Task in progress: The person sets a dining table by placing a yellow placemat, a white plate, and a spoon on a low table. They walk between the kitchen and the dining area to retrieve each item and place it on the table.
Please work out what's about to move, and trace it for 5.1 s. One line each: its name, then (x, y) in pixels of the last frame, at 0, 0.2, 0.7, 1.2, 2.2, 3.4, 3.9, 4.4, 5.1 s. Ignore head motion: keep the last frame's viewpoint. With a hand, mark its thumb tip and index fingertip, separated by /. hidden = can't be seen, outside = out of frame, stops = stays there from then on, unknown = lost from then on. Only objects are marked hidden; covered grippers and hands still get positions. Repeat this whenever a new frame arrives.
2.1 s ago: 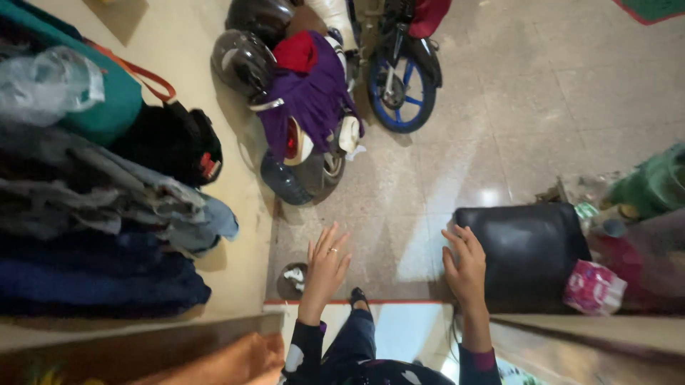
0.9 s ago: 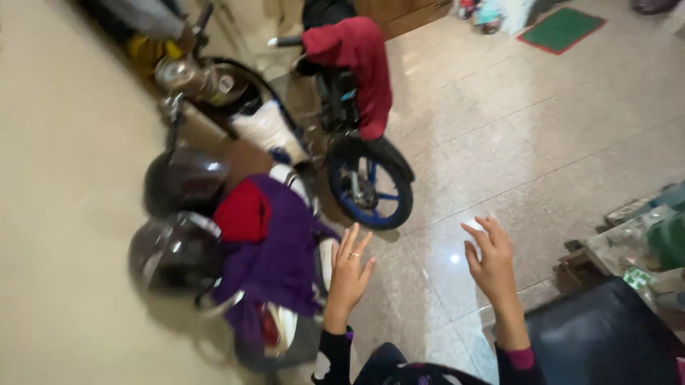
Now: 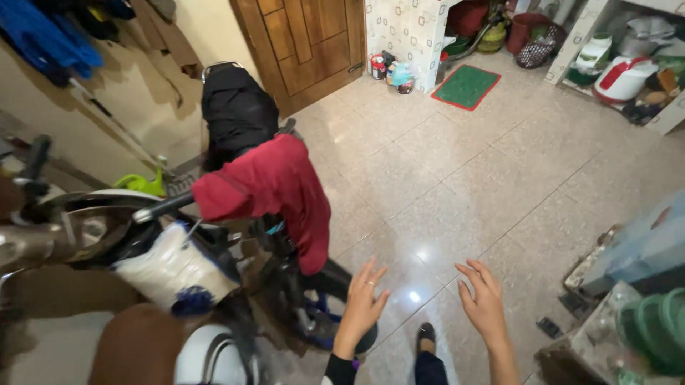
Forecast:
left hand: (388, 292)/(385, 267) (393, 239)/(389, 219) (388, 168)/(382, 151) (348, 105)/(341, 91) (320, 47)/(315, 38) outside outside outside outside
right hand: (460, 283)/(458, 266) (458, 228)/(456, 213) (442, 152)/(438, 141) (402, 90)/(398, 81) (363, 28)/(361, 20) outside outside outside outside

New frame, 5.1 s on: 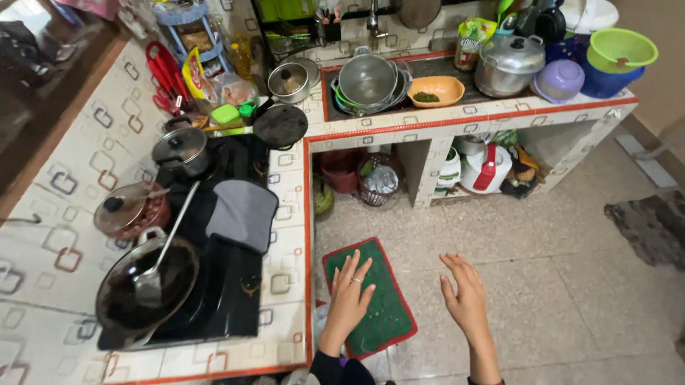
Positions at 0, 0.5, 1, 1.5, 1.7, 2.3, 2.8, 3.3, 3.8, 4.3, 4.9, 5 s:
white deep plate with gold emblem: hidden outside outside outside outside outside outside outside outside (434, 1) (506, 97) (512, 111)
left hand: (372, 286)/(369, 260) (370, 197)/(366, 177) (366, 144)/(364, 124) (368, 86)/(366, 68) (369, 67)/(367, 49) outside outside outside outside outside (476, 76)/(490, 77) (483, 90)/(497, 93)
right hand: (443, 277)/(444, 257) (426, 185)/(425, 168) (410, 128)/(410, 112) (405, 69)/(404, 56) (399, 53)/(398, 40) outside outside outside outside outside (511, 97)/(530, 99) (516, 112)/(534, 116)

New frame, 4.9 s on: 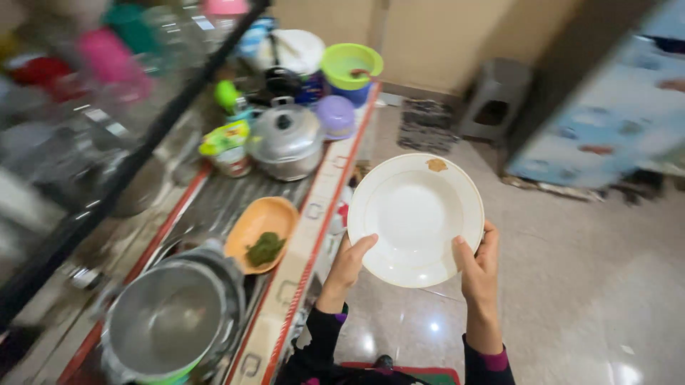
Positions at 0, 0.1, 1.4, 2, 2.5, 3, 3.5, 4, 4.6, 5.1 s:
white deep plate with gold emblem: (415, 220) (435, 226) outside outside outside outside outside outside outside outside
left hand: (374, 237)/(378, 218) (393, 239)/(399, 223) (546, 374)/(555, 379) outside outside outside outside outside outside outside
right hand: (460, 238)/(472, 221) (480, 246)/(492, 231) outside outside outside outside outside outside outside outside

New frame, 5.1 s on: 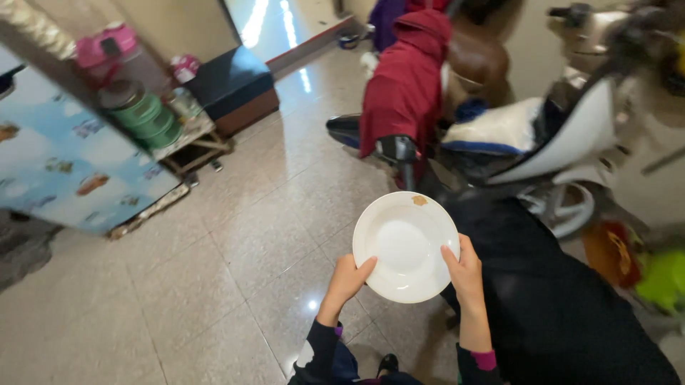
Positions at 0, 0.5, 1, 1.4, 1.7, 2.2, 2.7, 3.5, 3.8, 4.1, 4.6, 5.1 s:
white deep plate with gold emblem: (406, 247) (337, 163) (294, 98) (283, 56) (268, 41) (261, 1) outside outside outside outside outside outside
left hand: (374, 259)/(372, 265) (310, 176)/(311, 182) (272, 108)/(274, 112) (264, 68)/(267, 73) (250, 49)/(253, 55) (241, 3)/(245, 6) outside outside outside outside outside outside
right hand: (443, 247)/(445, 236) (366, 159)/(368, 151) (318, 89)/(320, 85) (303, 47)/(303, 43) (288, 33)/(288, 31) outside outside outside outside outside outside outside

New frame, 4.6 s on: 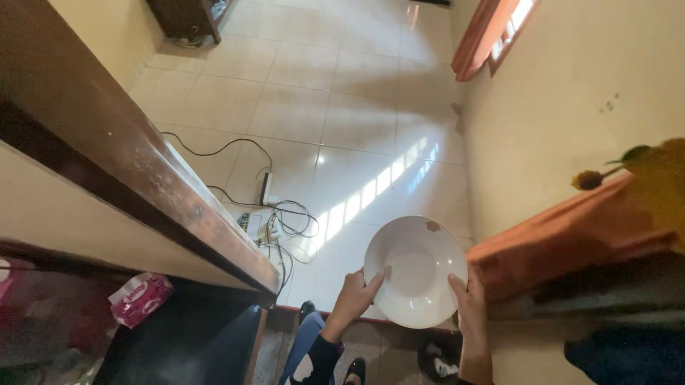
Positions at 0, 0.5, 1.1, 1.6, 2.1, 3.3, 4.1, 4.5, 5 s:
white deep plate with gold emblem: (415, 272) (365, 188) (392, 139) (460, 84) (476, 25) outside outside outside outside
left hand: (383, 272)/(380, 277) (334, 182)/(337, 189) (366, 123)/(365, 135) (438, 67)/(435, 81) (458, 11)/(453, 21) outside outside outside outside
right hand: (450, 276)/(450, 264) (396, 190)/(397, 183) (420, 150)/(424, 150) (485, 97)/(487, 96) (499, 33)/(499, 32) outside outside outside outside

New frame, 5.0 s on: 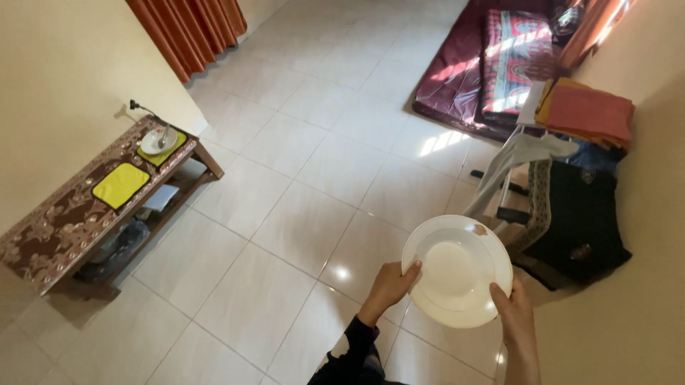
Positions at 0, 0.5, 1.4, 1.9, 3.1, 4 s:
white deep plate with gold emblem: (456, 271) (432, 171) (343, 64) (286, 51) (151, 66) (88, 116)
left hand: (419, 262)/(414, 275) (403, 166)/(401, 184) (321, 74)/(329, 87) (270, 62)/(279, 76) (146, 76)/(157, 85) (99, 128)/(105, 135)
right hand: (494, 285)/(495, 274) (462, 176)/(462, 169) (363, 51)/(361, 52) (300, 36)/(297, 38) (157, 52)/(156, 56) (87, 97)/(86, 100)

